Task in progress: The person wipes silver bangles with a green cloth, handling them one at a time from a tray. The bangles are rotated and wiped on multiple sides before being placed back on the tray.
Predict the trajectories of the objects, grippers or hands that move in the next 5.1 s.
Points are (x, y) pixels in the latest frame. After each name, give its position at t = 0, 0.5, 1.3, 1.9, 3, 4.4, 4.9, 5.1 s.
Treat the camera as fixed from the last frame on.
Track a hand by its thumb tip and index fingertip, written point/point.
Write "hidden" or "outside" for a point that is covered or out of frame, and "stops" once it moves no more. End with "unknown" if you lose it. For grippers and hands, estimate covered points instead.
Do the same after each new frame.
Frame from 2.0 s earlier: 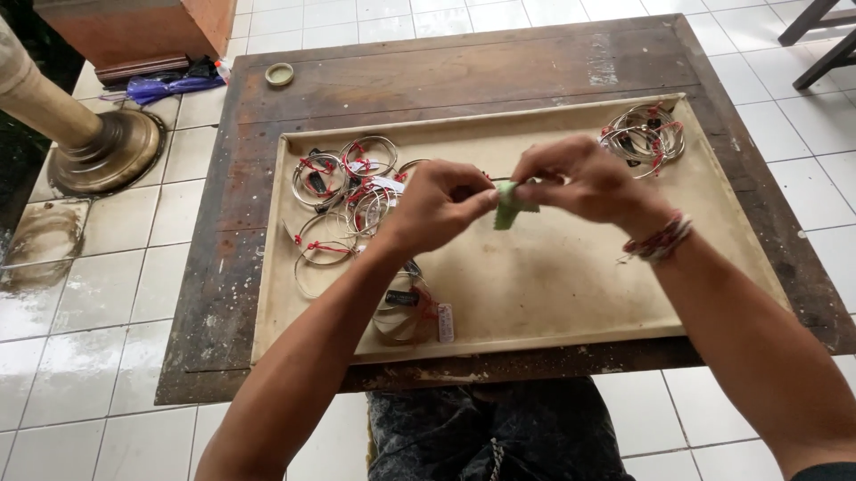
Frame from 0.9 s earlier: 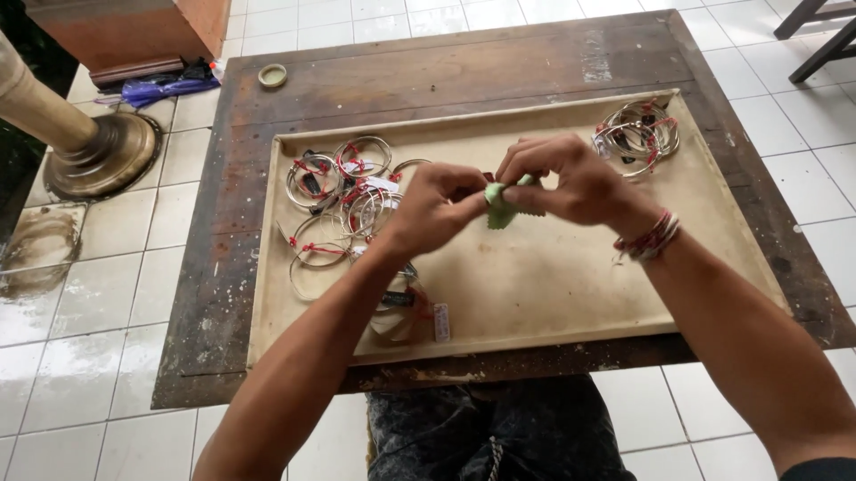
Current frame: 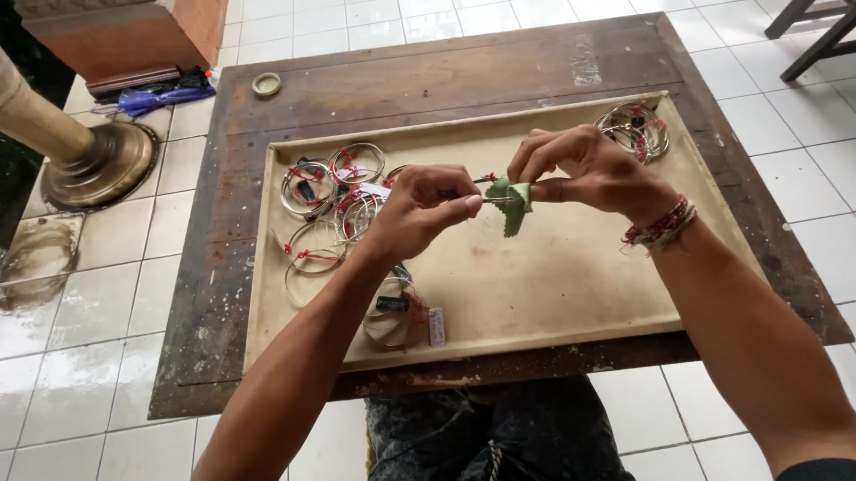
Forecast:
right hand: (520, 196)/(520, 204) (501, 208)/(509, 221) (512, 198)/(516, 207) (502, 187)/(508, 196) (493, 200)/(499, 212) (507, 197)/(509, 204) (492, 203)/(495, 209) (508, 190)/(514, 201)

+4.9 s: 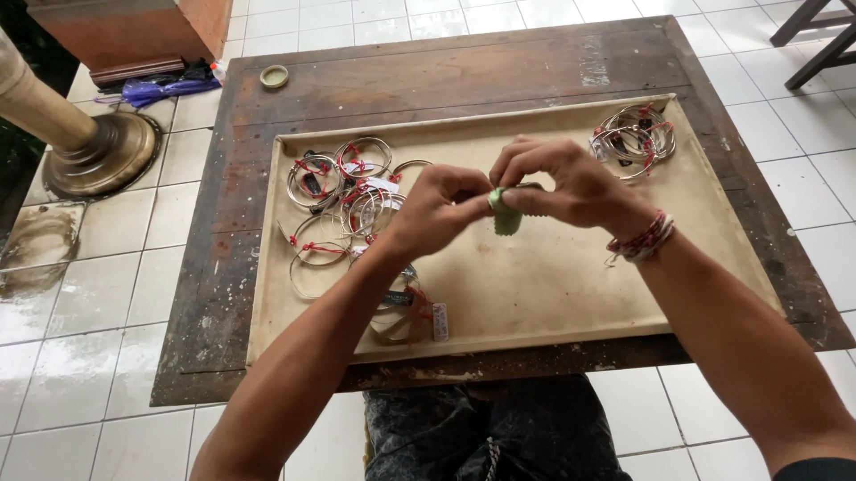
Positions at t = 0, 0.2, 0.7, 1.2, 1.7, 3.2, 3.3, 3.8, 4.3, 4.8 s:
green polishing cloth: (506, 210) (518, 198) (524, 190) (522, 190) (520, 198) (520, 199) (523, 195) (517, 196) (512, 188) (512, 188)
silver bangles tied with red string: (490, 191) (494, 183) (503, 175) (500, 178) (500, 183) (495, 186) (499, 183) (501, 187) (497, 183) (496, 179)
left hand: (500, 201)/(501, 209) (483, 188)/(481, 199) (491, 179)/(501, 174) (489, 181)/(494, 188) (492, 188)/(492, 198) (488, 188)/(486, 198) (482, 179)/(484, 190) (491, 193)/(500, 190) (488, 187)/(494, 188) (485, 186)/(488, 189)
right hand: (499, 199)/(502, 205) (516, 186)/(522, 197) (523, 177)/(529, 190) (522, 179)/(528, 192) (518, 186)/(526, 198) (522, 186)/(527, 203) (533, 182)/(533, 199) (515, 185)/(520, 196) (515, 178)/(521, 186) (516, 180)/(523, 185)

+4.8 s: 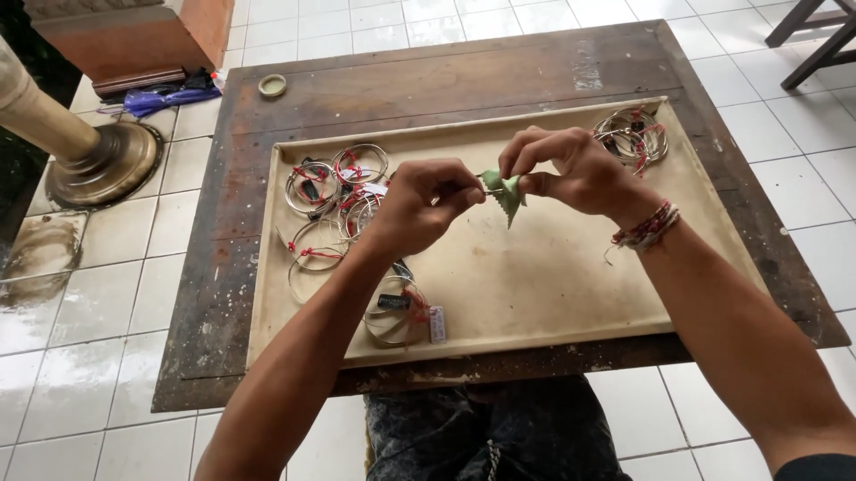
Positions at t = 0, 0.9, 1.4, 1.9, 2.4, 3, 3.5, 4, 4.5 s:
green polishing cloth: (506, 194) (509, 196) (511, 201) (499, 213) (509, 197) (508, 193) (504, 207) (517, 194) (494, 210)
right hand: (510, 186)/(516, 191) (512, 187)/(516, 194) (520, 190)/(520, 203) (493, 206)/(503, 213) (513, 187)/(517, 195) (507, 187)/(513, 196) (503, 193)/(512, 204) (521, 187)/(519, 201) (490, 202)/(497, 213)

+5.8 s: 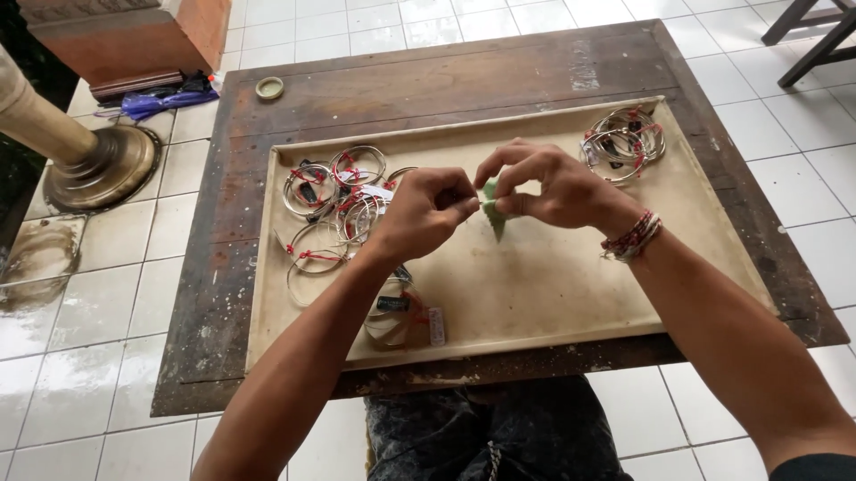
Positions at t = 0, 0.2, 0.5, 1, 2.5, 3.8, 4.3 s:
green polishing cloth: (495, 210) (501, 207) (509, 194) (497, 206) (493, 207) (502, 195) (489, 214)
left hand: (477, 202)/(476, 209) (481, 202)/(477, 207) (479, 206)/(486, 203) (479, 203)/(486, 202) (474, 199)/(479, 205) (481, 201)/(479, 216) (481, 216)/(478, 228)
right hand: (495, 208)/(502, 211) (499, 197)/(507, 210) (516, 184)/(516, 198) (496, 198)/(501, 206) (489, 199)/(495, 205) (506, 192)/(511, 204) (488, 209)/(494, 215)

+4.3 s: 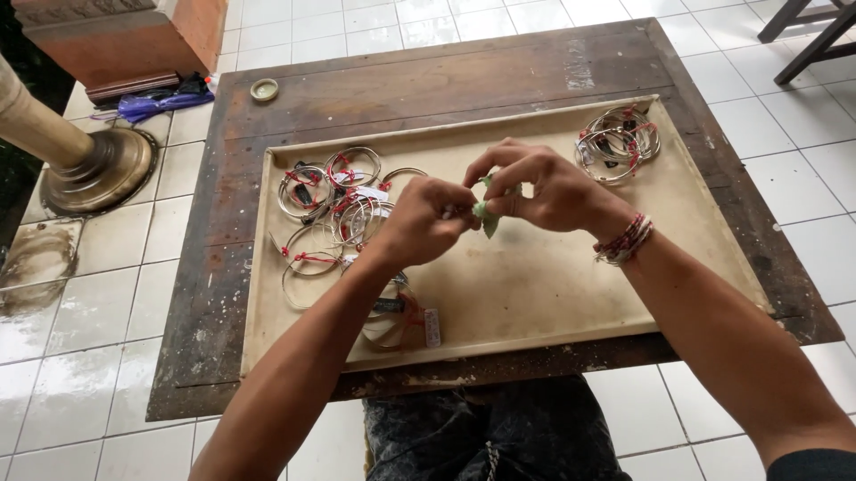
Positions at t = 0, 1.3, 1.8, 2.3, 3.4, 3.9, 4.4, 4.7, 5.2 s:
green polishing cloth: (487, 214) (504, 196) (497, 188) (496, 193) (497, 195) (480, 177) (468, 172) (475, 158) (490, 177)
silver bangles tied with red string: (475, 203) (485, 188) (478, 185) (477, 192) (475, 188) (473, 201) (473, 202) (485, 173) (468, 158)
left hand: (479, 216)/(475, 228) (475, 200)/(484, 196) (470, 193)/(476, 194) (472, 201)/(477, 205) (465, 192)/(471, 198) (470, 182)/(478, 193) (466, 176)/(474, 194) (479, 193)/(484, 198) (440, 162)/(455, 152)
right hand: (485, 209)/(492, 215) (502, 187)/(505, 201) (499, 185)/(502, 197) (503, 186)/(506, 199) (502, 183)/(501, 197) (473, 171)/(478, 170) (474, 160)/(469, 163) (496, 143)/(485, 143) (490, 169)/(489, 177)

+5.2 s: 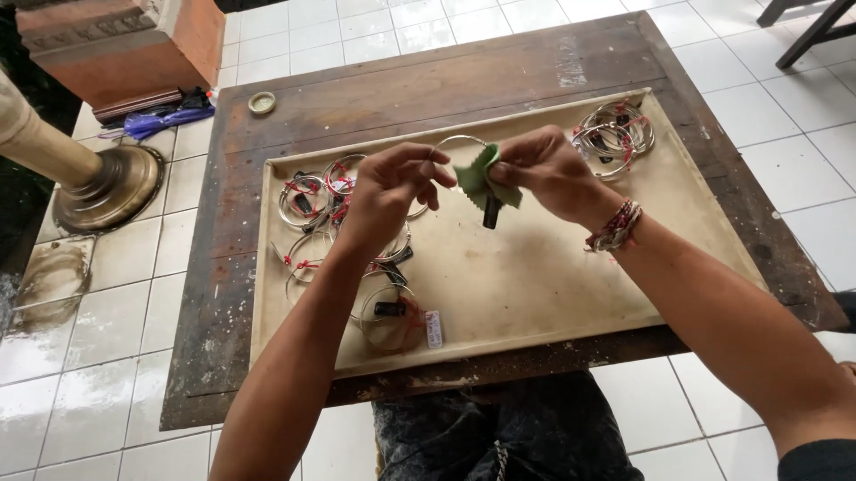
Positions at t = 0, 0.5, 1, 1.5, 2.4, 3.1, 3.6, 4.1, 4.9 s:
green polishing cloth: (486, 179) (490, 200) (489, 213) (482, 205) (488, 211) (487, 192) stops
silver bangles tied with red string: (463, 162) (468, 194) (473, 201) (470, 198) (476, 210) (468, 183) stops
left hand: (436, 167)/(450, 157) (447, 187)/(464, 178) (467, 210)/(479, 208) (469, 193)/(473, 202) (476, 211)/(477, 219) (460, 188)/(466, 176) (456, 184)/(460, 196) (463, 188)/(466, 202) (452, 186)/(460, 195)
right hand: (485, 171)/(485, 179) (479, 186)/(484, 206) (477, 201)/(483, 219) (481, 194)/(476, 205) (475, 210)/(486, 225) (488, 185)/(495, 201) (485, 189)/(492, 205) (482, 195)/(491, 210) (489, 186)/(494, 202)

